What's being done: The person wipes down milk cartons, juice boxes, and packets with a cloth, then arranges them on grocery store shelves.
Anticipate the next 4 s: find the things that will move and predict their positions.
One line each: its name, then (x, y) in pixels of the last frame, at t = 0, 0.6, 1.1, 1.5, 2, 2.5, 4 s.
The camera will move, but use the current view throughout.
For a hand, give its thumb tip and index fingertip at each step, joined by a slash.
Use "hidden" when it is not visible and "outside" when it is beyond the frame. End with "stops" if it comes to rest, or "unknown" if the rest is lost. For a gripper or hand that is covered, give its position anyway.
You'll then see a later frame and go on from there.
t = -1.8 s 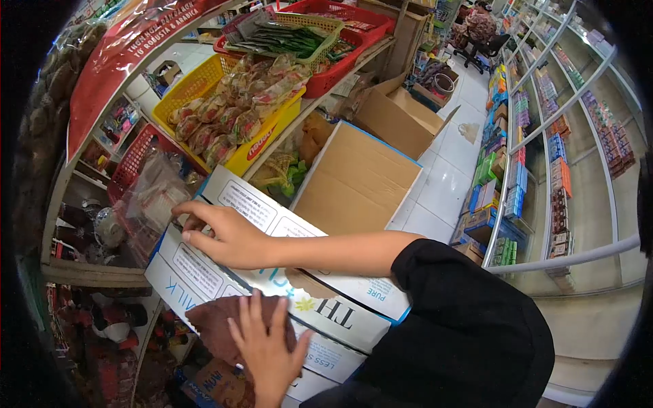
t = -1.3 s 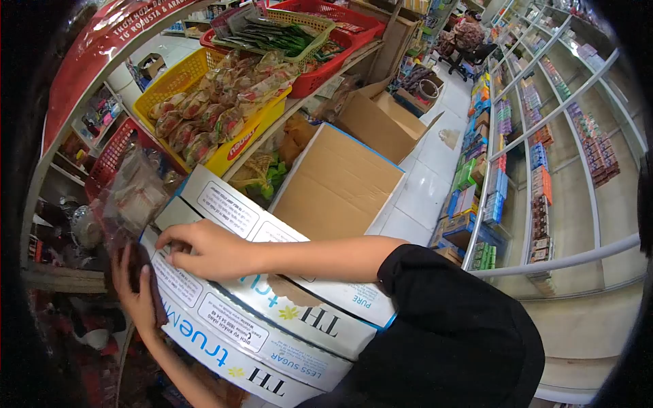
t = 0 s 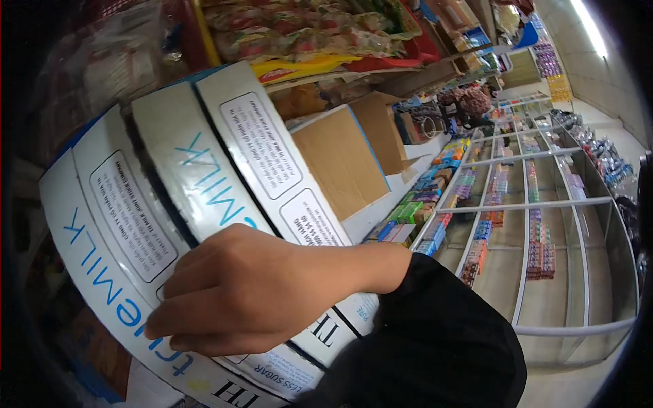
right hand: (196, 349)/(187, 326) (217, 347)/(239, 319) (205, 346)/(234, 317) (207, 348)/(233, 319) (207, 349)/(216, 325) (207, 348)/(206, 326) (211, 353)/(193, 330)

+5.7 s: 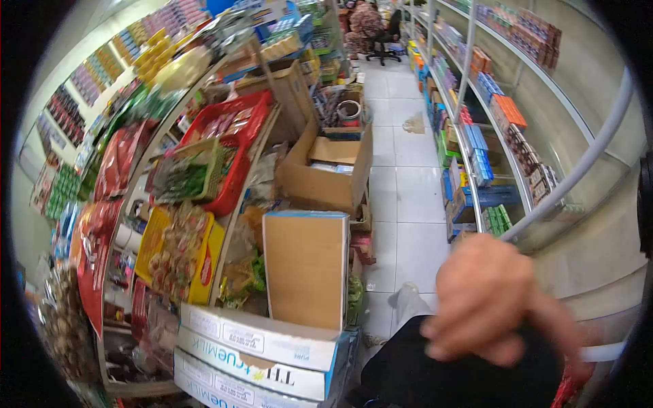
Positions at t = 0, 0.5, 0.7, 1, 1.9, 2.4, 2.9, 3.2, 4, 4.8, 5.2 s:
dark brown cloth: hidden (249, 266) (382, 123) (488, 111) (517, 114) (502, 64) (497, 80) (489, 81) (484, 70) (488, 82) (508, 107)

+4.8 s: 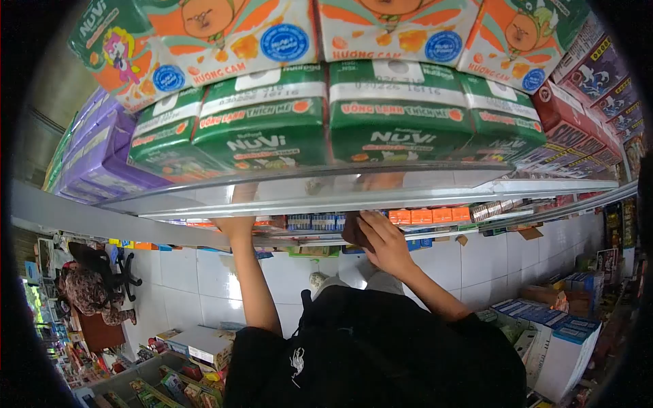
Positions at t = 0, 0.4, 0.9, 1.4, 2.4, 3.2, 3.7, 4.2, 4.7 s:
dark brown cloth: (354, 231) (451, 218) (426, 228) (510, 256) (494, 240) (489, 235) (514, 231) (508, 225) (497, 219)
brown and white drink carton pack: (495, 183) (495, 183) (495, 183) (495, 183) (480, 185) (511, 190) (498, 200) stops
left hand: (246, 193)/(235, 183) (247, 189)/(235, 186) (426, 191)/(414, 173) (496, 185)/(488, 167) (483, 177)/(479, 175) (504, 202)/(498, 174) (457, 224)/(456, 183) (457, 218)/(456, 181) (451, 223)/(456, 183)
right hand: (366, 244)/(362, 220) (452, 196)/(458, 186) (428, 217)/(431, 193) (512, 237)/(513, 224) (486, 223)/(502, 203) (482, 215)/(499, 196) (501, 217)/(508, 190) (492, 211)/(483, 186) (490, 213)/(483, 183)

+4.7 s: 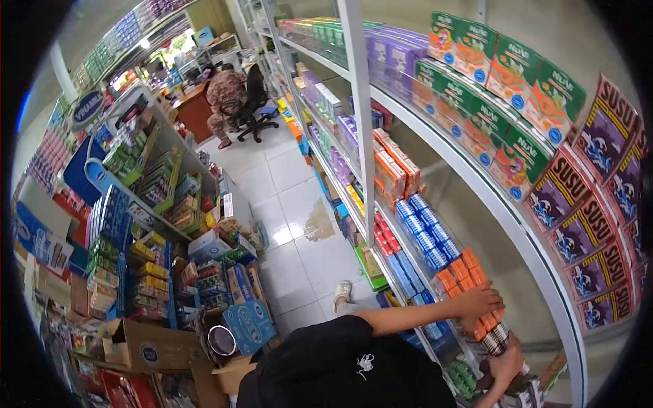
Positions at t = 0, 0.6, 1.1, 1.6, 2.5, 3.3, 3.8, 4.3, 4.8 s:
dark brown cloth: (490, 369) (487, 368) (484, 367) (469, 284) (469, 271) (471, 260) (490, 289) (483, 281) (496, 302)
left hand: (467, 328)/(501, 306) (484, 383)/(489, 369) unknown
right hand: (492, 358)/(513, 332) (485, 359)/(514, 334) (492, 353)/(513, 332) (476, 283)/(493, 269) (466, 287)/(491, 261) (464, 254)/(472, 253) (483, 295)/(496, 292) (472, 278)/(477, 273) (486, 301)/(495, 299)

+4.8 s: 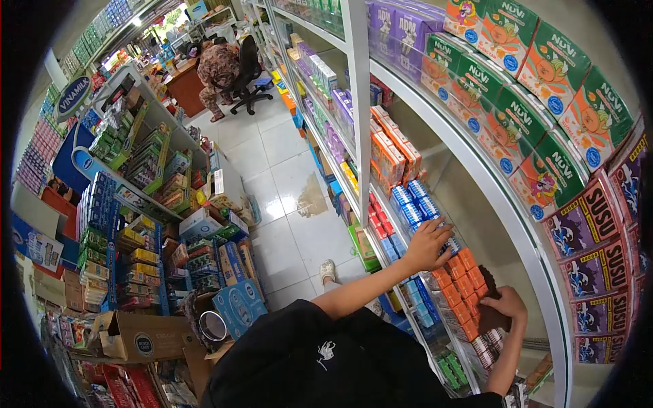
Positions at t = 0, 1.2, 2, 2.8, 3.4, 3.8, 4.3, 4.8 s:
right hand: (481, 302)/(490, 299) (483, 307)/(485, 294) (482, 304)/(484, 294) (488, 302)/(491, 295) (483, 299)/(485, 289) (487, 294)/(491, 284) (480, 292)/(483, 287) (482, 287)/(487, 284)

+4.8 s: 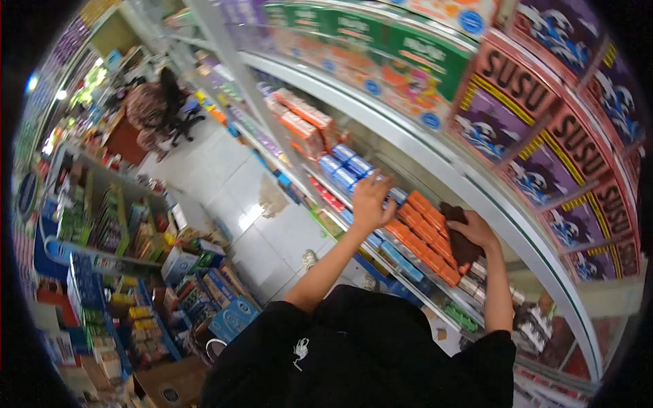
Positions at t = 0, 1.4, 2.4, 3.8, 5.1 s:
dark brown cloth: (460, 235) (393, 164) (335, 406) outside hidden
left hand: (390, 199)/(393, 185) (269, 356)/(262, 348) outside unknown
right hand: (448, 226)/(454, 221) (386, 158)/(387, 150) (326, 405)/(328, 402) outside unknown

